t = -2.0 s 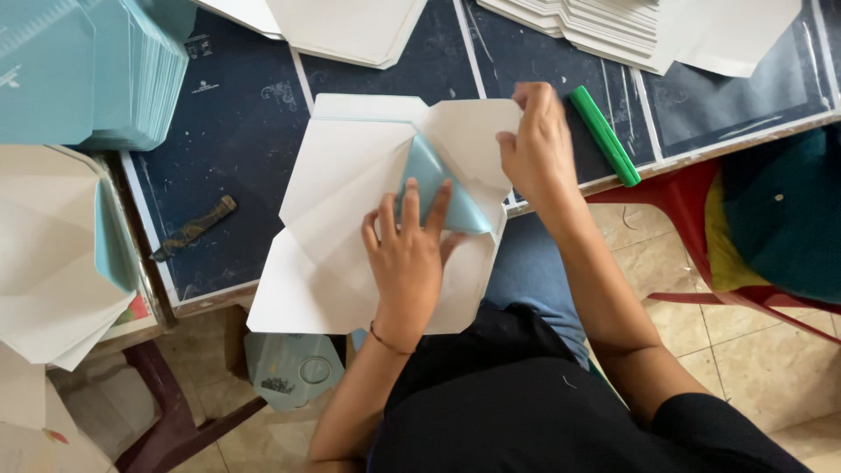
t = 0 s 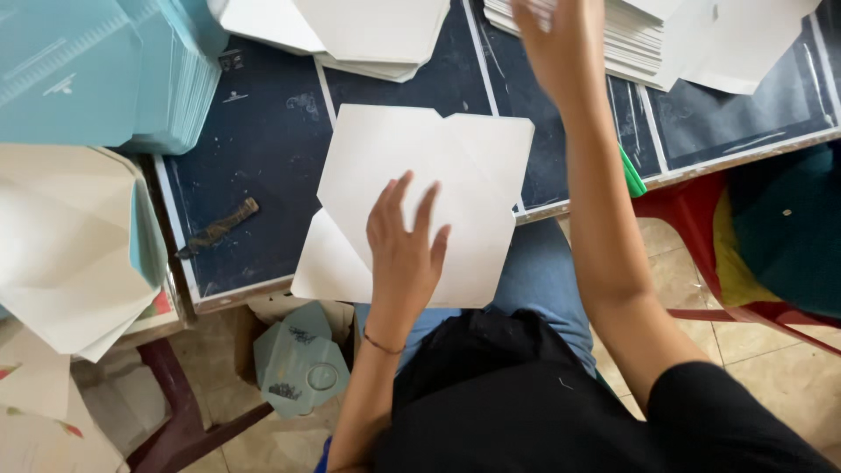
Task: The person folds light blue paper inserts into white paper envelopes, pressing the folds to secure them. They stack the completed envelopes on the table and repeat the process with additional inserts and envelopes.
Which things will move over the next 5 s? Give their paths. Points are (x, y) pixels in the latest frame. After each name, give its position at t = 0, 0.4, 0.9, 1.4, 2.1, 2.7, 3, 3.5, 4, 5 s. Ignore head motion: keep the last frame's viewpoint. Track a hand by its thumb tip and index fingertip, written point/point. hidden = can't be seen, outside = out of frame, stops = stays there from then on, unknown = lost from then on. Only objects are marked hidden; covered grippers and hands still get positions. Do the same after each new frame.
white and blue envelope blanks: (414, 208) (415, 204) (410, 200) (412, 202) (390, 213) (399, 212) (397, 230) (397, 230) (396, 224) (359, 56)
left hand: (448, 232)/(438, 193) (466, 237)/(460, 200) (455, 228)/(404, 181) (447, 213)/(467, 184) (458, 248)/(431, 215) (461, 208)/(476, 185) (461, 210)/(467, 201) (440, 245)/(449, 219) (458, 235)/(435, 192) (419, 247)/(397, 229)

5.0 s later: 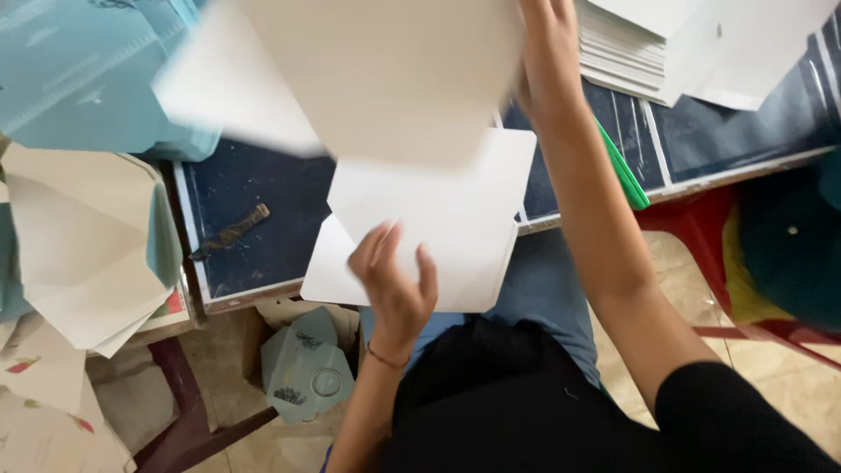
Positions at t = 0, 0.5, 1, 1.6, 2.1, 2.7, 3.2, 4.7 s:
white and blue envelope blanks: (368, 72) (383, 55) stops
left hand: (423, 255)/(402, 236) (470, 248)/(462, 210) (455, 229)/(402, 193) (445, 211)/(474, 183) (502, 253)/(489, 180) (505, 215)/(502, 183) (496, 246)/(473, 199) (509, 232)/(502, 196)
right hand: (524, 32)/(526, 21) (520, 174)/(540, 143) (418, 226)/(439, 193) (522, 181)/(542, 144) (512, 248)/(514, 245) (519, 234)/(538, 218) (503, 176)/(530, 162) (524, 224)/(519, 220)

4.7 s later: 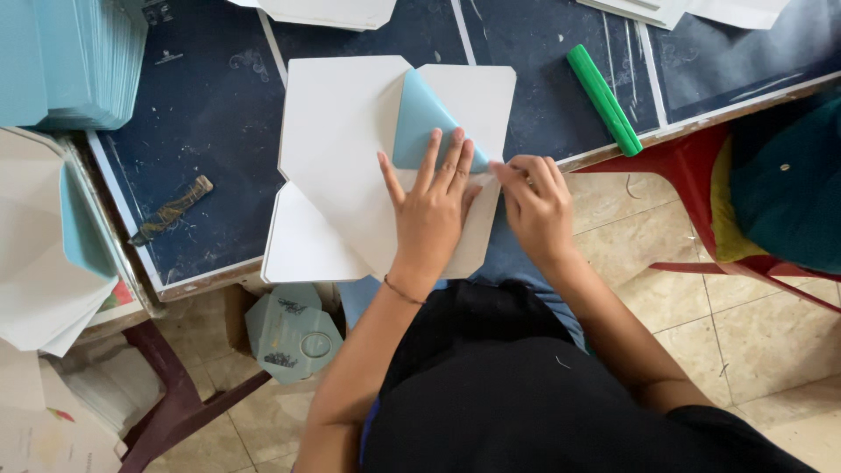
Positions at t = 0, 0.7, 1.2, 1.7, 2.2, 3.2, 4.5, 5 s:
white and blue envelope blanks: (388, 171) (386, 172) (384, 170) (387, 169) (380, 169) (387, 174) (354, 198) (359, 198)
left hand: (486, 190)/(477, 149) (482, 190)/(423, 153) (475, 204)/(453, 154) (475, 204)/(453, 154) (426, 193)/(372, 154) (465, 191)/(472, 149) (451, 190)/(403, 149) (443, 208)/(336, 145)
right hand: (503, 178)/(498, 174) (511, 160)/(508, 137) (501, 112)/(520, 84) (496, 105)/(517, 73) (425, 161)/(424, 130) (482, 220)/(494, 180) (411, 139)/(434, 123) (445, 138)/(440, 100)

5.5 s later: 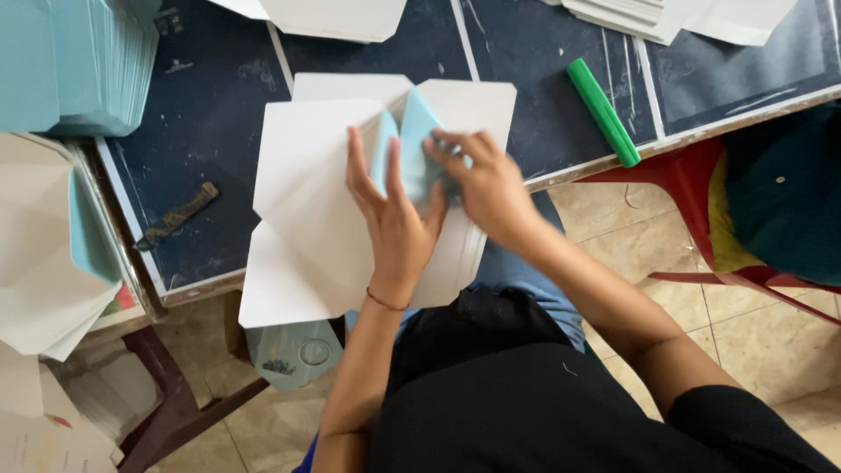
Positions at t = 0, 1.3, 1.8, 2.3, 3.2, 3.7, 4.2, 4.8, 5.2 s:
white and blue envelope blanks: (361, 210) (360, 207) (372, 151) outside stops
white and blue envelope blanks: hidden hidden hidden (385, 184) (380, 184) (384, 186) (383, 219) (378, 222) (373, 185)
left hand: (442, 186)/(403, 138) (430, 204)/(360, 170) (445, 248)/(396, 198) (439, 212)/(440, 178) (417, 204)/(376, 157) (430, 185)/(444, 155) (425, 220)/(433, 191) (422, 233)/(415, 202) (417, 236)/(391, 210)
right hand: (460, 176)/(429, 155) (473, 163)/(486, 146) (505, 128)/(520, 87) (504, 56)/(532, 28) (385, 208)/(401, 165) (493, 137)/(518, 99) (479, 137)/(482, 104) (430, 190)/(434, 130) (476, 147)/(489, 123)

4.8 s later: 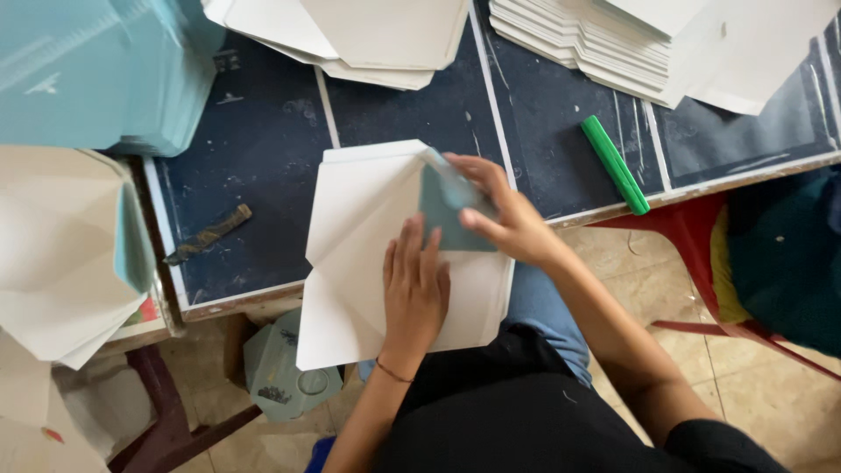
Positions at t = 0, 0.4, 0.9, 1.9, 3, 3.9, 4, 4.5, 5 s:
white and blue envelope blanks: (405, 256) (403, 221) outside hidden hidden hidden hidden hidden hidden
stack of creased envelope blanks: (348, 55) (348, 55) (348, 55) (457, 219) (474, 180) (483, 213) (485, 209) (455, 181) (440, 232)
left hand: (444, 269)/(441, 239) (443, 271)/(423, 246) (361, 265)/(349, 237) (369, 253)/(304, 152) (387, 247)/(292, 188) (371, 252)/(348, 231) (376, 255)/(354, 223) (356, 234)/(344, 227) (451, 364)/(454, 376)
right hand: (457, 229)/(463, 175) (499, 193)/(512, 172) outside (561, 154)/(582, 53) (564, 193)/(570, 135) (574, 163)/(549, 131) (570, 172)/(546, 132) (489, 199)/(503, 186) (467, 161)/(493, 152)

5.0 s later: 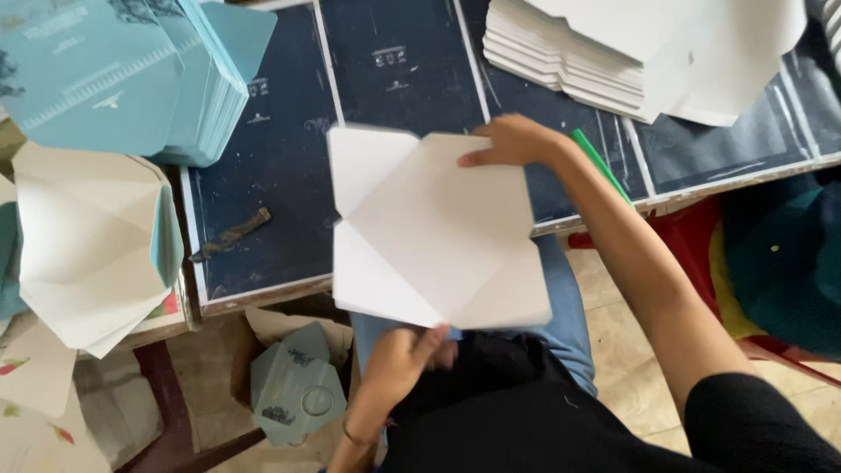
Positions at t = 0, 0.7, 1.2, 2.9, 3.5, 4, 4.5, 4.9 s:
white and blue envelope blanks: hidden (439, 221) (440, 219) (385, 53) stops
white and blue envelope blanks: hidden hidden hidden (435, 214) (438, 215) (436, 214) (438, 224) (435, 233)
left hand: (446, 350)/(451, 368) (466, 254)/(454, 218) (467, 258)/(459, 219) (457, 242)/(438, 203) (467, 249)/(440, 198) (476, 251)/(427, 193) (463, 229)/(464, 195) (462, 249)/(458, 211)
right hand: (462, 167)/(486, 162) (443, 159)/(467, 135) (486, 161)/(502, 128) unknown

